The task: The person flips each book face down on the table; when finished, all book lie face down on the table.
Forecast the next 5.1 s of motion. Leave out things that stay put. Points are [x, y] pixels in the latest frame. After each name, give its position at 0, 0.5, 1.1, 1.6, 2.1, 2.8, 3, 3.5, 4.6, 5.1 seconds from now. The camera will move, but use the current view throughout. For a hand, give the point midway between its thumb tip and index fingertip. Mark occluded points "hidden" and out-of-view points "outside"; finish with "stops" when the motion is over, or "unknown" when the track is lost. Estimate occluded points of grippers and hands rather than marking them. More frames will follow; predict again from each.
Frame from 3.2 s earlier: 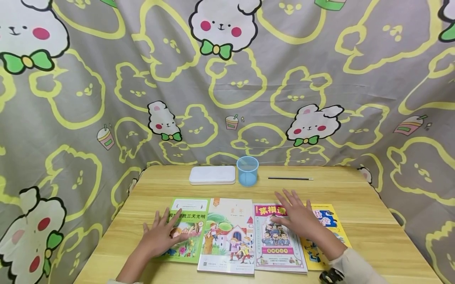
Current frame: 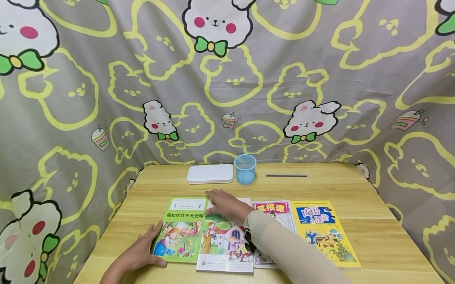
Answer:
right hand: [204, 203] [202, 205] [202, 206] [202, 206] [202, 206] [202, 206] [202, 206] [202, 206] [201, 207] [194, 195]

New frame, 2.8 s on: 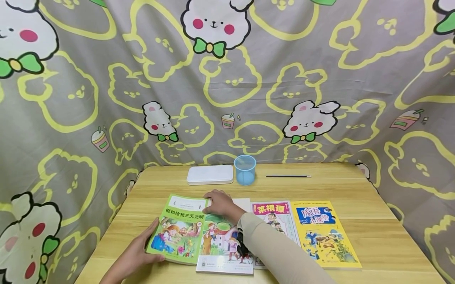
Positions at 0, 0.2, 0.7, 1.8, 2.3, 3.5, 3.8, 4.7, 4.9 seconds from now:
green book: [179, 227] [179, 226] [181, 225] [183, 224] [184, 223] [188, 223] [185, 223] [176, 221] [178, 221]
left hand: [161, 240] [161, 238] [163, 232] [169, 232] [171, 232] [181, 232] [178, 232] [174, 236] [179, 235]
right hand: [202, 206] [202, 207] [202, 206] [201, 208] [194, 196] [186, 182] stops

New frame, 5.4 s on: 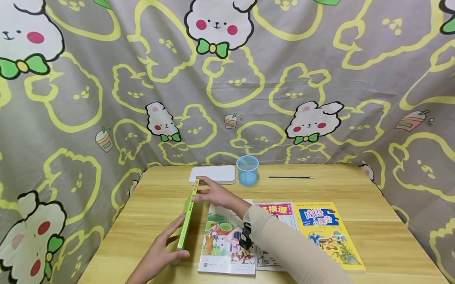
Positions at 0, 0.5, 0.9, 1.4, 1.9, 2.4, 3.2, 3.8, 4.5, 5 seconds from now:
green book: [186, 222] [188, 222] [187, 223] [182, 224] [176, 227] stops
left hand: [187, 232] [192, 240] [193, 244] [190, 247] [186, 250] stops
right hand: [194, 187] [199, 191] [199, 195] [199, 200] [199, 205] [200, 209] [201, 208] [205, 207] [217, 207] [229, 206]

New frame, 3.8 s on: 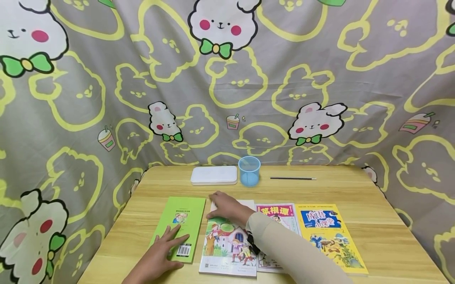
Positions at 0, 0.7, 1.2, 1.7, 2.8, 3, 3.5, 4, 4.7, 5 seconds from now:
right hand: [207, 207] [218, 208] [230, 207] [242, 207] [249, 207] stops

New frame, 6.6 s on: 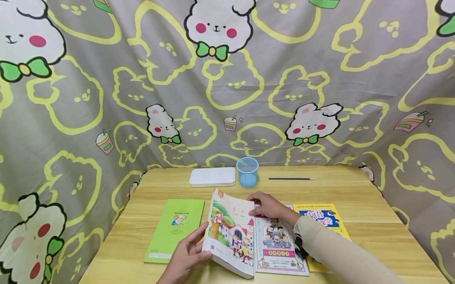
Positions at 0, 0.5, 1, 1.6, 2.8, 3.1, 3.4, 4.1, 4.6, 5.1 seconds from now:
white illustrated textbook: [230, 231] [231, 231] [230, 231] [231, 230] [227, 229] [221, 227] [213, 225] [203, 225] [206, 223] [212, 222]
left hand: [209, 239] [210, 239] [210, 240] [212, 239] [210, 238] [207, 236] [202, 235] [195, 236] [202, 238] [211, 236]
right hand: [248, 209] [247, 208] [246, 209] [232, 203] [215, 186] [210, 184] [207, 183] [202, 183] [206, 182] [214, 184]

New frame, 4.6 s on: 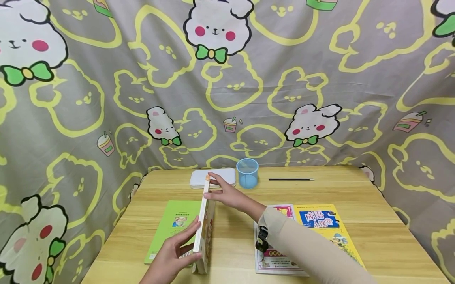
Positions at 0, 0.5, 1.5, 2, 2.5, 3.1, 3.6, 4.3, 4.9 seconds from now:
white illustrated textbook: [205, 224] [211, 223] [222, 226] [224, 230] [227, 232] [229, 233] [225, 234] stops
left hand: [201, 239] [211, 237] [232, 242] [241, 249] [249, 254] [247, 264] [240, 266] stops
right hand: [206, 183] [214, 185] [233, 192] [239, 197] [246, 202] [250, 207] [247, 210] stops

